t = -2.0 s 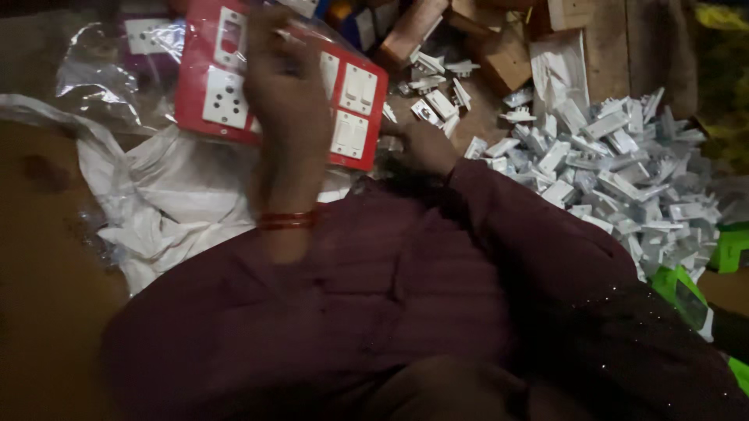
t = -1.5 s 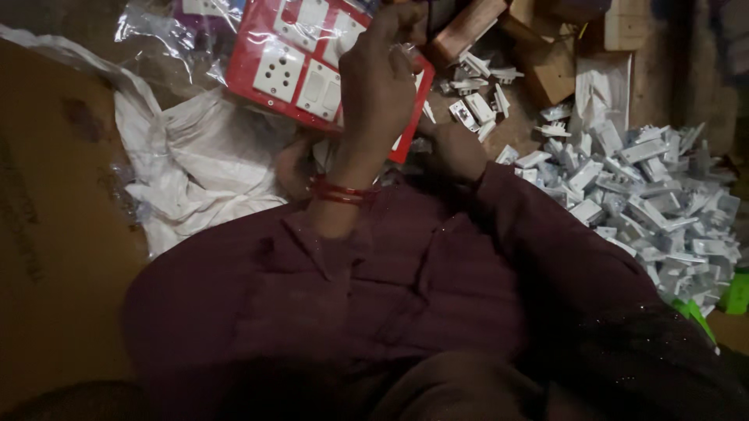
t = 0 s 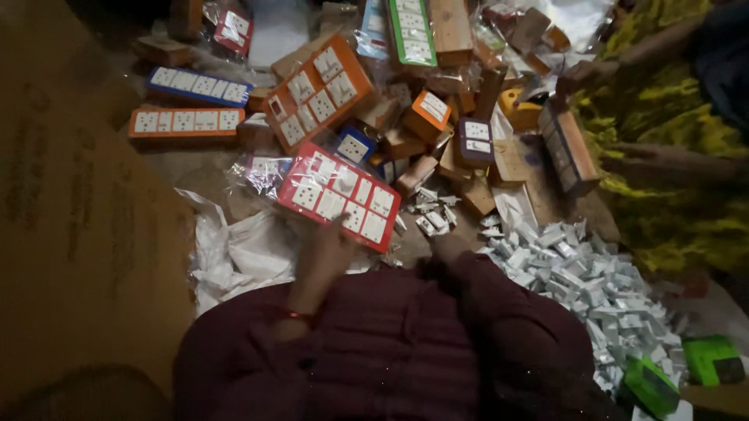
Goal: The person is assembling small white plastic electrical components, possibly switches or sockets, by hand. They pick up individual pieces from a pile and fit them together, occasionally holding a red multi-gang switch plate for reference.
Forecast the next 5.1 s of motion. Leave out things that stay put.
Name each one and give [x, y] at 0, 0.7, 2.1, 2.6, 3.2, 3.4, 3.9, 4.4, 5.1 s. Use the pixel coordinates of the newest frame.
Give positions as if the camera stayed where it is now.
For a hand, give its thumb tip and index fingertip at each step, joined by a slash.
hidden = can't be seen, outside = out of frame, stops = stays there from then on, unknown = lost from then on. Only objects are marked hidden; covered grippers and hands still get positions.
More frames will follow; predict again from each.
clear plastic wrapper: hidden hidden [400, 240] [397, 225] [397, 230] [400, 232] [411, 240] [407, 228] [420, 228]
left hand: [360, 238]/[347, 216] [431, 317]/[437, 306] [399, 230]/[390, 222] [398, 232]/[381, 216] [401, 232]/[384, 212] [406, 236]/[395, 211] [412, 244]/[409, 211] [408, 228]/[396, 201] [413, 227]/[399, 193]
right hand: [430, 253]/[433, 247] [435, 228]/[443, 218] [395, 255]/[409, 222] [397, 246]/[406, 223] [402, 251]/[409, 243] [401, 254]/[408, 242] [406, 251]/[405, 228] [405, 239]/[413, 237] [414, 239]/[415, 223]

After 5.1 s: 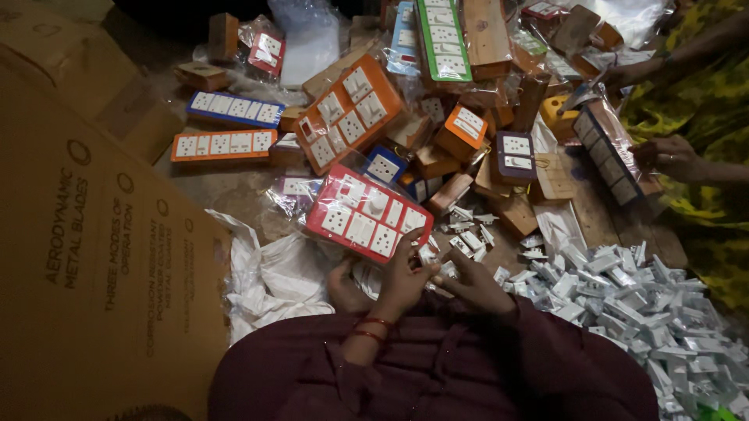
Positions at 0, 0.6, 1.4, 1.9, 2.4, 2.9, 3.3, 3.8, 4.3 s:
small white switch: [428, 255] [431, 256] [413, 250] [415, 253] [420, 254] [428, 258] [421, 254] [440, 260] [442, 260]
clear plastic wrapper: [445, 268] [443, 265] [424, 259] [429, 267] [434, 264] [441, 264] [435, 257] [445, 258] [444, 259]
left hand: [437, 267]/[420, 231] [437, 266]/[425, 232] [428, 259]/[411, 241] [424, 255]/[415, 238] [427, 258]/[417, 241] [430, 256]/[427, 245] [424, 253]/[418, 239] [449, 267]/[431, 247] [439, 264]/[429, 245]
right hand: [438, 279]/[439, 261] [436, 272]/[438, 257] [430, 278]/[441, 275] [437, 278]/[438, 262] [439, 275]/[443, 268] [441, 278]/[451, 270] [444, 272]/[453, 267] [458, 267]/[459, 268] [454, 267]/[453, 269]

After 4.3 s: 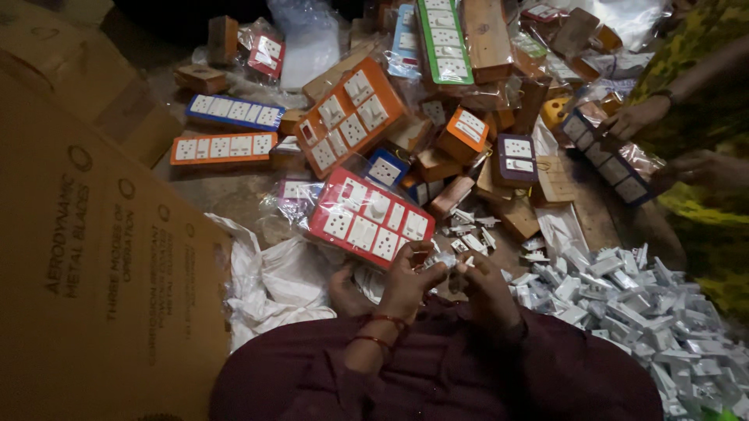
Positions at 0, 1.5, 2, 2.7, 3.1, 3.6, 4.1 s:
small white switch: [444, 262] [431, 265] [470, 258] [477, 221] hidden hidden hidden
clear plastic wrapper: [446, 261] [426, 259] [374, 242] hidden hidden hidden hidden
left hand: [441, 266]/[431, 247] [420, 262]/[406, 245] [360, 238]/[346, 228] [281, 247]/[274, 232] [325, 247]/[308, 224] [436, 273]/[429, 262] [428, 270]/[430, 253]
right hand: [456, 269]/[455, 271] [445, 273]/[450, 270] [475, 269]/[488, 269] [504, 255]/[516, 243] [488, 279]/[495, 268] [441, 296]/[445, 256] [456, 265]/[458, 248]

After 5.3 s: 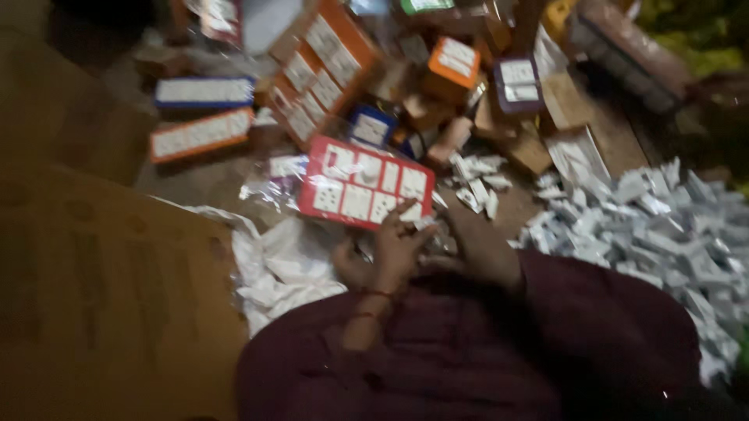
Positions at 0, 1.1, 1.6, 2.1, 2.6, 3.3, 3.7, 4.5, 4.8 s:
small white switch: [424, 222] [438, 223] [438, 224] [451, 229] [446, 230] [442, 224] [447, 218] [441, 230] [439, 234]
clear plastic wrapper: [431, 226] [442, 223] [442, 222] [457, 227] [452, 229] [447, 221] [452, 215] [447, 224] [444, 232]
left hand: [434, 227]/[416, 195] [448, 227]/[427, 203] [448, 231]/[426, 206] [448, 239]/[446, 204] [450, 238]/[436, 209] [453, 240]/[431, 200] [453, 233]/[439, 196] [448, 245]/[438, 195] [442, 236]/[436, 197]
right hand: [425, 261]/[433, 207] [440, 244]/[449, 212] [449, 238]/[455, 219] [447, 245]/[451, 218] [449, 245]/[458, 227] [452, 240]/[458, 225] [462, 236]/[466, 228] [453, 227]/[454, 223] [455, 240]/[455, 228]

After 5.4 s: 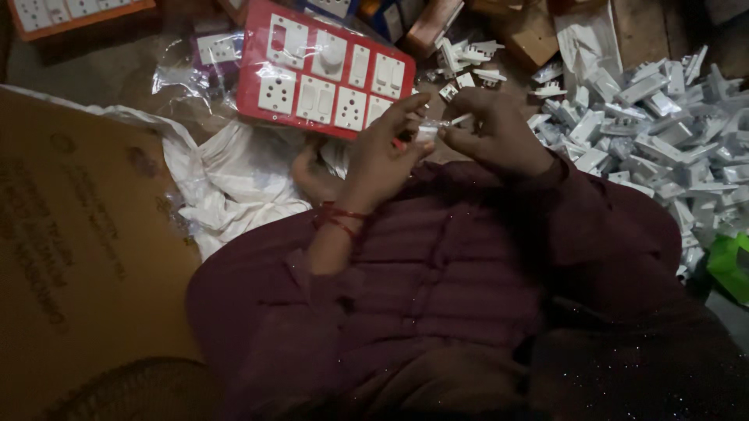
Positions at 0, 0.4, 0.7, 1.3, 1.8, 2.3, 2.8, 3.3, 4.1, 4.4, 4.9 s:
small white switch: [425, 133] [417, 131] [427, 128] [420, 146] [431, 132] [402, 112] [449, 104] hidden hidden hidden hidden
clear plastic wrapper: [432, 125] [428, 127] [437, 116] [439, 122] [440, 126] [421, 164] [402, 201] hidden hidden hidden hidden
left hand: [432, 146]/[425, 94] [425, 138]/[418, 92] [428, 138]/[420, 93] [433, 143]/[426, 89] [434, 138]/[431, 88] [414, 122]/[405, 98] [397, 103]/[372, 66] [266, 114]/[272, 85] [293, 123]/[280, 107] [304, 156]/[288, 143] [294, 182]/[274, 173]
right hand: [442, 134]/[446, 115] [434, 145]/[437, 117] [444, 127]/[452, 121] [444, 122]/[454, 113] [451, 141]/[455, 131] [450, 141]/[452, 134] [416, 203]/[398, 182] [480, 101]/[495, 85] [494, 140]/[501, 106] [496, 141]/[505, 119] [499, 136]/[508, 124]

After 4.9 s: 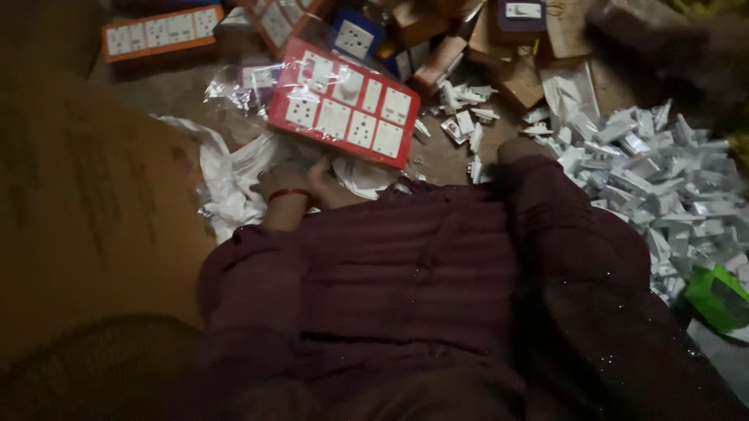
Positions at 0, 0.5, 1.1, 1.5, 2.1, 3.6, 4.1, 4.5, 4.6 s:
left hand: [308, 183]/[291, 173] [305, 182]/[292, 173] [404, 152]/[401, 139] [401, 136]/[418, 138] [390, 134]/[410, 129] [403, 152]/[402, 134] [408, 150]/[407, 135] [408, 153]/[402, 142] [408, 152]/[402, 143]
right hand: [497, 167]/[507, 159] [506, 160]/[511, 155] [465, 158]/[476, 148] [442, 146]/[441, 126] [424, 156]/[428, 138] [416, 179]/[422, 150] [430, 172]/[429, 161] stops

